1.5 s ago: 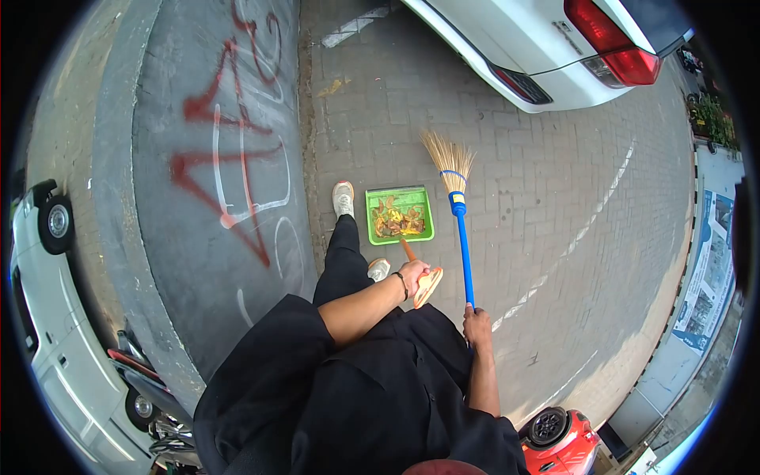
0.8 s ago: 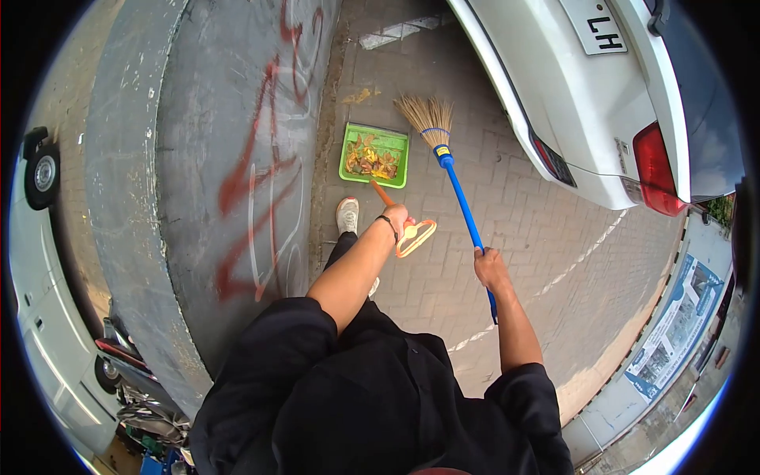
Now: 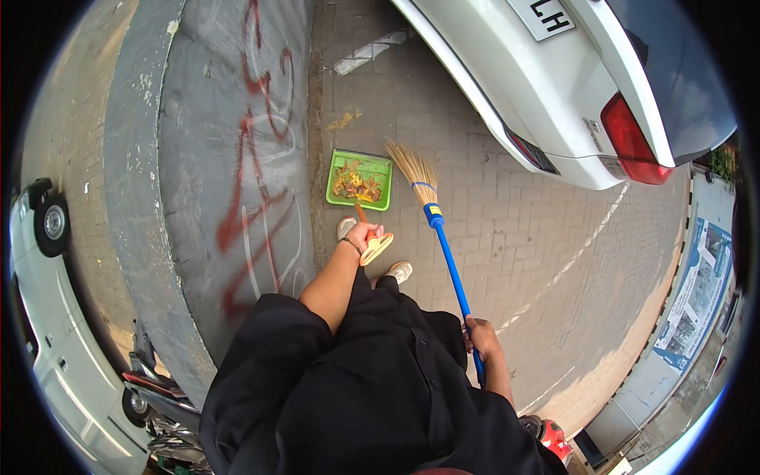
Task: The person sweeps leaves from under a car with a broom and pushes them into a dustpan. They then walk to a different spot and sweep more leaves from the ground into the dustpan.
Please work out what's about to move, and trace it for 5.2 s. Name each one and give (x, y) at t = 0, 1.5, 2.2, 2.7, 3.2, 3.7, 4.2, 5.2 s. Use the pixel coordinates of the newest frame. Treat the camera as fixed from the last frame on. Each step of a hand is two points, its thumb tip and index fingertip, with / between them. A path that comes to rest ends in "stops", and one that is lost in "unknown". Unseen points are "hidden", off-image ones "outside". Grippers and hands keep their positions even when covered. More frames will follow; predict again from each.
straw broom with blue handle: (438, 228) (589, 326) (605, 312) (615, 312) (620, 324) (630, 342) (623, 375) (582, 406)
green dustpan with orange handle: (359, 182) (607, 277) (630, 267) (647, 262) (652, 282) (643, 323) (623, 362) (596, 391)
pile of yellow and brown leaves: (356, 185) (605, 278) (629, 267) (646, 262) (652, 281) (644, 321) (624, 361) (596, 390)
left hand: (376, 224)/(375, 227) (597, 283)/(593, 283) (631, 259)/(627, 263) (650, 255)/(648, 256) (654, 275)/(652, 276) (646, 313)/(645, 313) (628, 352)/(628, 351) (604, 383)/(604, 382)
right hand: (469, 316)/(464, 330) (571, 343)/(570, 347) (604, 312)/(603, 314) (614, 312)/(615, 312) (620, 323)/(621, 323) (629, 343)/(630, 342) (628, 364)/(628, 363) (587, 399)/(588, 398)

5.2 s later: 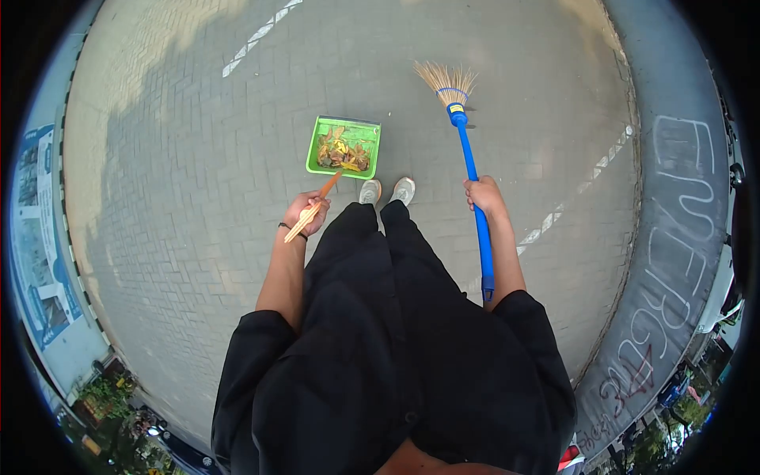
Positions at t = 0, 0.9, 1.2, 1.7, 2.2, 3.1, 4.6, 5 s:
straw broom with blue handle: (462, 133) (403, 141) (384, 121) (371, 160) (429, 215) (324, 381) (286, 454) (328, 469)
green dustpan with orange handle: (343, 148) (329, 138) (322, 143) (313, 149) (338, 154) (384, 272) (355, 456) (381, 458)
pile of yellow and brown leaves: (342, 153) (325, 141) (318, 146) (310, 153) (334, 159) (379, 270) (355, 456) (380, 457)
left hand: (320, 189)/(326, 197) (312, 163)/(313, 167) (311, 169)/(313, 169) (312, 174)/(312, 176) (310, 169)/(320, 174) (369, 281)/(376, 283) (359, 454)/(359, 454) (381, 454)/(380, 453)
right hand: (465, 180)/(468, 190) (420, 194)/(434, 196) (397, 170)/(410, 168) (394, 218)/(411, 218) (432, 239)/(430, 250) (319, 386)/(310, 386) (284, 450)/(283, 449) (319, 462)/(317, 462)

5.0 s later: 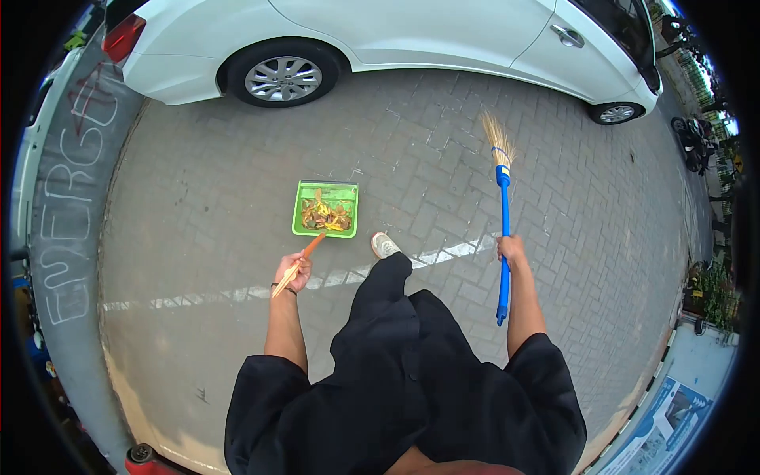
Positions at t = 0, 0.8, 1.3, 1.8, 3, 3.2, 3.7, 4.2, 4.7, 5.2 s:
straw broom with blue handle: (505, 192) (415, 100) (386, 103) (413, 108) (442, 105) (430, 104) (415, 119) (402, 120) (445, 116) (439, 134)
green dustpan with orange handle: (325, 210) (343, 184) (335, 186) (344, 182) (350, 185) stops
pile of yellow and brown leaves: (325, 215) (345, 186) (338, 189) (347, 185) (351, 187) stops
small yellow leaf: hidden hidden hidden hidden hidden hidden (337, 110) (318, 129) stops
left hand: (302, 251)/(303, 255) (315, 227)/(299, 215) (305, 226)/(296, 225) (309, 211)/(318, 217) (323, 222)/(310, 218) (324, 219)/(310, 216) (324, 212)/(310, 210) (327, 209)/(313, 207) stops
right hand: (497, 238)/(499, 243) (418, 121)/(423, 123) (403, 126)/(409, 132) (427, 143)/(432, 148) (442, 124)/(444, 130) (434, 126)/(439, 130) (434, 157)/(440, 158) (427, 154)/(432, 152) (453, 155)/(458, 157) (458, 177)/(463, 178)

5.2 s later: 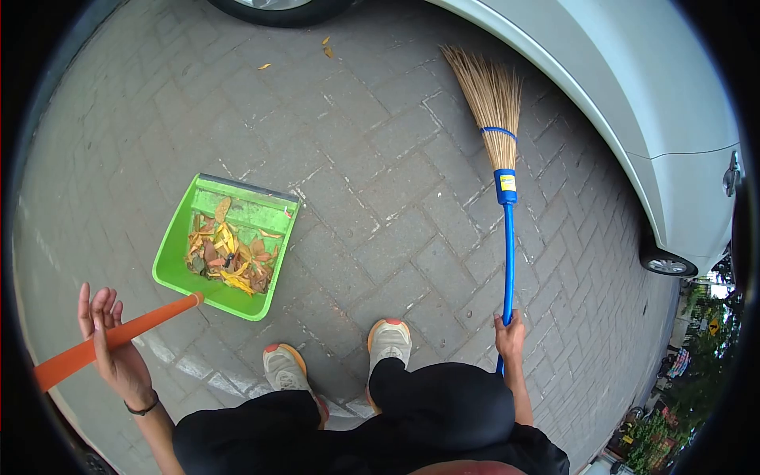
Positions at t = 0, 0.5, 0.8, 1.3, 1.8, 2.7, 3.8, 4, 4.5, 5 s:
straw broom with blue handle: (508, 204) (491, 187) (444, 202) (433, 202) (447, 197) hidden hidden hidden hidden hidden
left hand: (92, 322)/(87, 284) (97, 332)/(88, 295) (99, 328)/(91, 292) (102, 332)/(94, 298) (87, 363)/(80, 302) unknown
right hand: (500, 314)/(508, 320) (482, 296)/(492, 299) (464, 323)/(474, 326) (466, 318)/(475, 316) (473, 322)/(483, 324) unknown

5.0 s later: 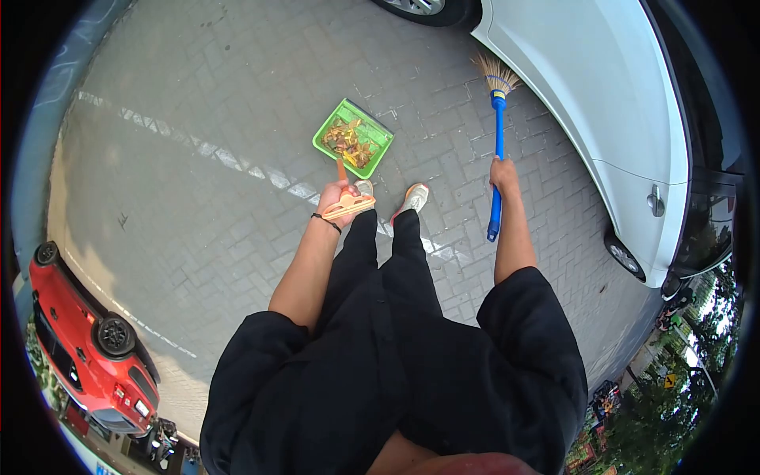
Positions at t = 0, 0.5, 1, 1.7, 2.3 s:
straw broom with blue handle: (499, 116) (454, 121) (409, 161) (412, 161) (466, 233)
green dustpan with orange handle: (353, 139) (338, 120) (334, 126) (341, 131) (369, 141)
pile of yellow and brown leaves: (349, 142) (334, 123) (329, 131) (336, 134) (365, 146)
left hand: (348, 176)/(349, 180) (331, 149)/(330, 152) (327, 151)/(327, 154) (323, 146)/(323, 150) (349, 156)/(348, 157)
right hand: (494, 154)/(490, 172) (477, 181)/(482, 197) (440, 228)/(451, 241) (417, 237)/(429, 237) (451, 301)/(450, 321)

